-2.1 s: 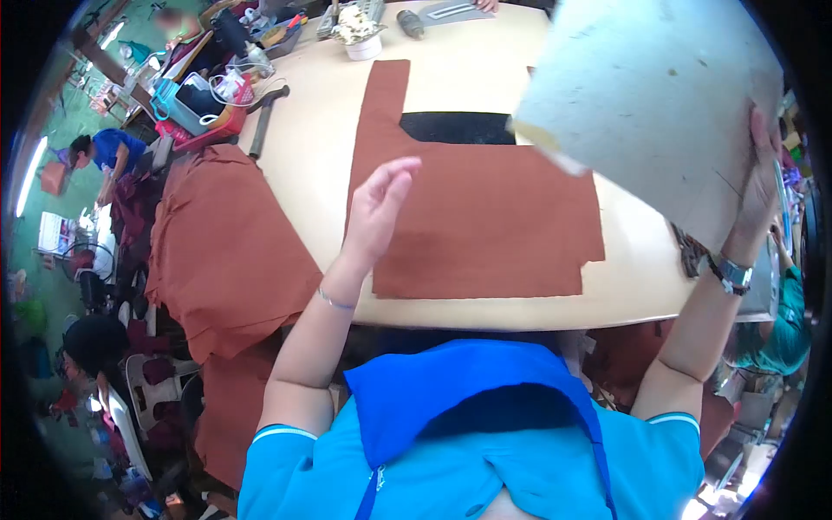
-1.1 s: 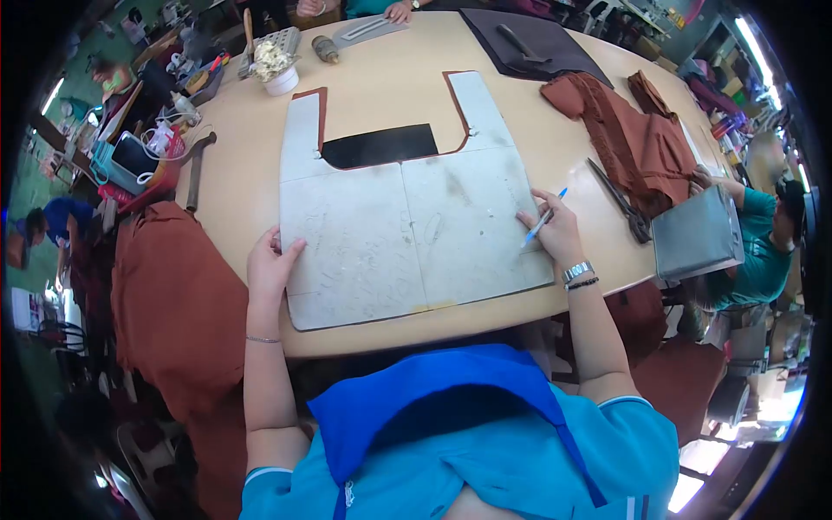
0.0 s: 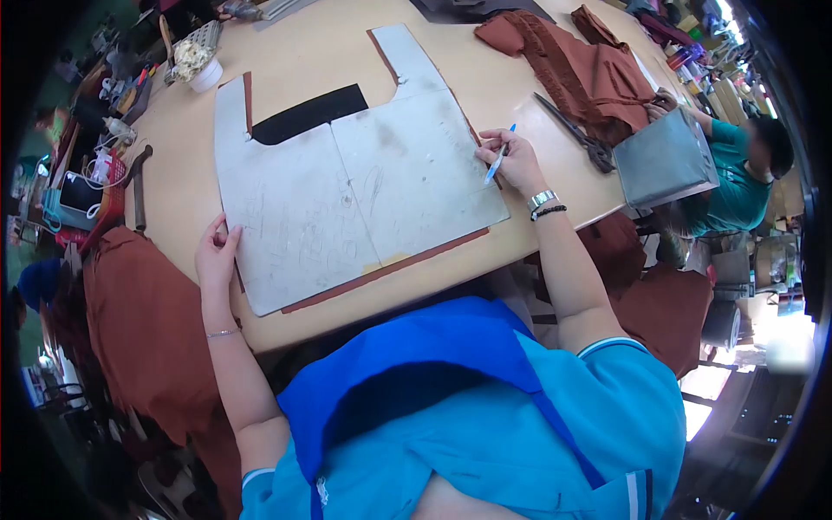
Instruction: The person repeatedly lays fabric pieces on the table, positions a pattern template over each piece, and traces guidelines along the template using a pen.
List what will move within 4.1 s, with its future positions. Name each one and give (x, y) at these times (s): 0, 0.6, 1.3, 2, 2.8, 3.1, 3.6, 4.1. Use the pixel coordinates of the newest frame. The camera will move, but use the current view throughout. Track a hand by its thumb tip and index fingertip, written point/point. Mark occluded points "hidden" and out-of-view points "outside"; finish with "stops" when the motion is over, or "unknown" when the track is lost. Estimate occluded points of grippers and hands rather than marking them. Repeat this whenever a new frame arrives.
blue ballpoint pen: (499, 155) (503, 154) (470, 122) (360, 118) (330, 104) (274, 115) (276, 114) (445, 74)
left hand: (237, 229)/(221, 215) (241, 230)/(226, 217) (323, 152)/(312, 125) (323, 160)/(315, 131) (308, 178)/(263, 149) stops
right hand: (477, 151)/(479, 138) (478, 151)/(482, 136) (456, 102)/(435, 102) (335, 124)/(339, 123) (303, 111)/(303, 108) (254, 133)/(258, 131) (257, 130)/(261, 127) (420, 75)/(421, 78)

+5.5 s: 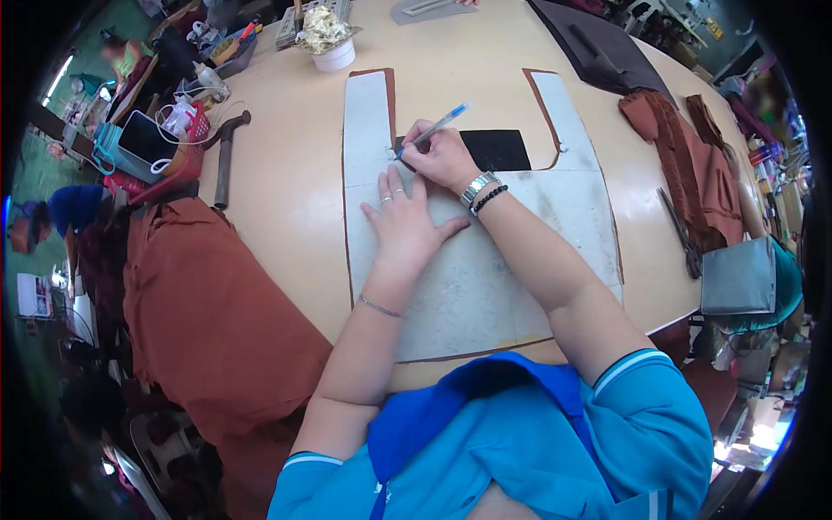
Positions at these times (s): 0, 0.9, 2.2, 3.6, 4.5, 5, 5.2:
pale grey pattern template: (484, 253) (503, 241) (687, 207) stops
blue ballpoint pen: (433, 129) (623, 275) (660, 252) (585, 261) (570, 267) (724, 319) (784, 318)
rust-brown fabric piece: (484, 257) (484, 257) (467, 266) (308, 504) hidden hidden hidden
rust-brown fabric piece: (218, 318) (218, 318) (218, 318) (209, 322) (395, 278) (548, 286) (577, 354)
left hand: (464, 224)/(413, 170) (461, 230)/(418, 173) (341, 234)/(329, 225) (255, 403)/(252, 392) (577, 266)/(575, 260) (354, 332)/(363, 319) (301, 370)/(301, 352)
right hand: (405, 149)/(411, 146) (612, 266)/(620, 251) (644, 234)/(664, 209) (566, 254)/(572, 229) (530, 275)/(549, 219) (704, 294)/(713, 285) (759, 290)/(768, 283)

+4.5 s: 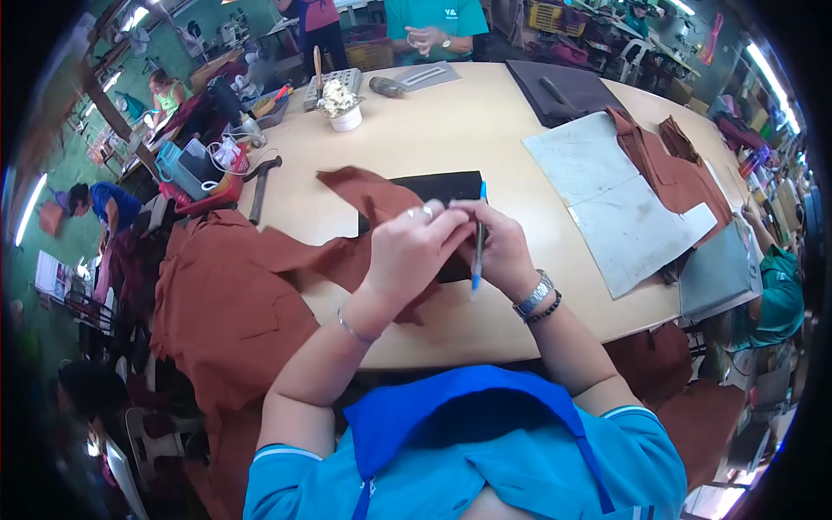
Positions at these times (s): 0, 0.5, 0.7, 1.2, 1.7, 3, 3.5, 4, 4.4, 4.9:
pale grey pattern template: (614, 201) (614, 201) (614, 201) (614, 201) (614, 201) (651, 162) (518, 131) (455, 260) stops
blue ballpoint pen: (478, 240) (606, 245) (672, 216) (585, 47) (551, 224) (725, 216) (658, 240) (591, 261) (579, 263) (574, 260)
rust-brown fabric piece: (358, 247) (445, 243) (435, 256) (447, 51) (449, 185) (455, 270) stops
left hand: (465, 227)/(460, 221) (327, 277)/(334, 268) (287, 250)/(289, 244) (315, 21)/(318, 10) (374, 240)/(376, 235) (428, 370)/(422, 331) (393, 237)/(415, 228) (357, 277)/(343, 258) (358, 283)/(339, 260) (356, 282)/(336, 258)
right hand: (447, 246)/(457, 207) (581, 232)/(566, 211) (625, 204)/(618, 188) outside (543, 214)/(536, 207) (697, 166)/(697, 160) (623, 84)/(598, 82) (558, 246)/(560, 234) (551, 257)/(566, 239) (548, 259)/(564, 237)

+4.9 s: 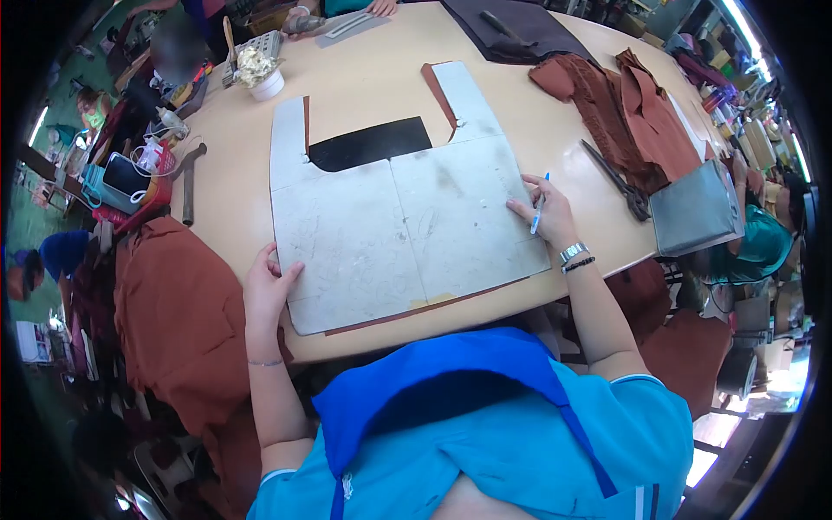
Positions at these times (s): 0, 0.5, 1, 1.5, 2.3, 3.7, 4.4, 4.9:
blue ballpoint pen: (539, 204) (536, 199) (550, 201) (553, 201) (560, 202) (417, 153) stops
left hand: (300, 266)/(275, 243) (299, 266)/(274, 244) (290, 263)/(274, 243) (293, 263)/(278, 244) (332, 206)/(323, 183) (378, 194)/(374, 162) (387, 198)/(377, 172) (386, 199)/(376, 173)
right hand: (510, 206)/(524, 179) (509, 203)/(524, 182) (524, 197)/(531, 178) (523, 196)/(529, 176) (536, 184)/(537, 176) (394, 151)/(393, 145) (396, 156)/(397, 154) (393, 160)/(397, 160)

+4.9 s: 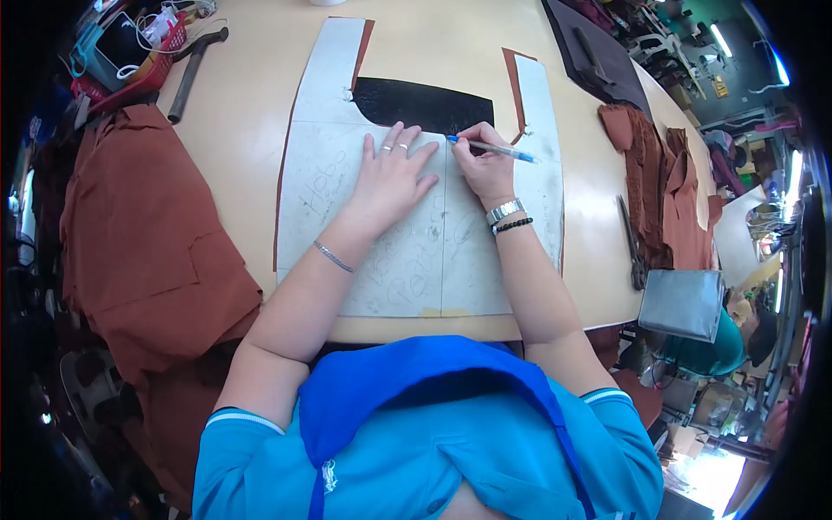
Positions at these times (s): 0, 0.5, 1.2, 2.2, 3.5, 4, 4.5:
pale grey pattern template: (442, 214) (442, 214) (442, 214) (442, 214) (429, 205) (511, 189) (621, 193)
blue ballpoint pen: (491, 147) (497, 139) (395, 87) (564, 143) (572, 258) (646, 298) (632, 280)
left hand: (432, 178)/(431, 144) (410, 180)/(384, 129) (412, 183)/(372, 120) (414, 185)/(379, 125) (339, 210)/(303, 157) (322, 192)/(286, 152) (311, 175)/(291, 166)
right hand: (459, 139)/(461, 141) (466, 130)/(468, 127) (364, 98)/(369, 96) (544, 132)/(543, 136) (560, 246)/(570, 237) (641, 256)/(640, 244) (651, 255)/(663, 244)

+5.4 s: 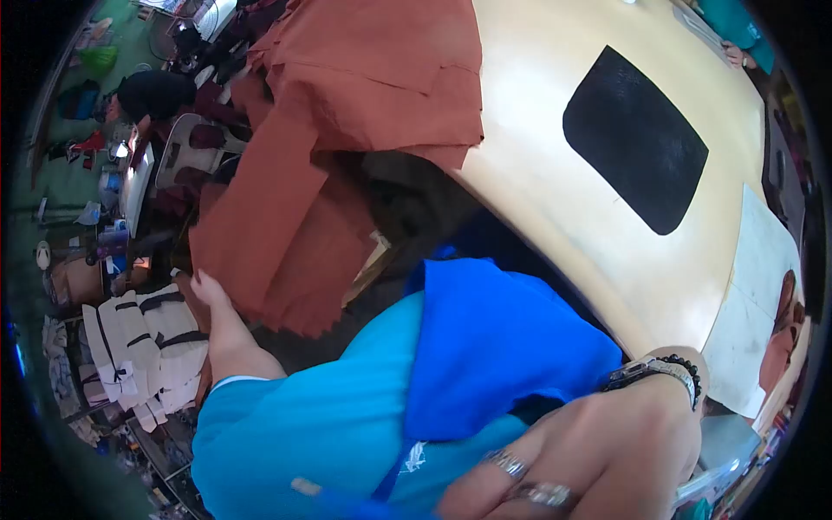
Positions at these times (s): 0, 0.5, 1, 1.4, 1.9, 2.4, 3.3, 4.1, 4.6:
blue ballpoint pen: (351, 502) (678, 282) (676, 318) (676, 318) (683, 317) (726, 302) hidden (698, 300) (695, 384)
rust-brown fabric piece: (260, 221) (317, 219) (317, 219) (317, 219) hidden hidden hidden hidden hidden
rust-brown fabric piece: (383, 71) (383, 71) (383, 71) (395, 1) outside (700, 175) hidden (683, 168) (643, 215)
left hand: (198, 268)/(196, 268) (302, 117)/(284, 91) (383, 93)/(378, 53) (396, 42)/(396, 34) unknown
right hand: (640, 489)/(578, 474) (668, 255)/(672, 245) (673, 294)/(680, 287) (674, 295)/(681, 287) (681, 294)/(694, 286) (721, 279)/(739, 260) unknown

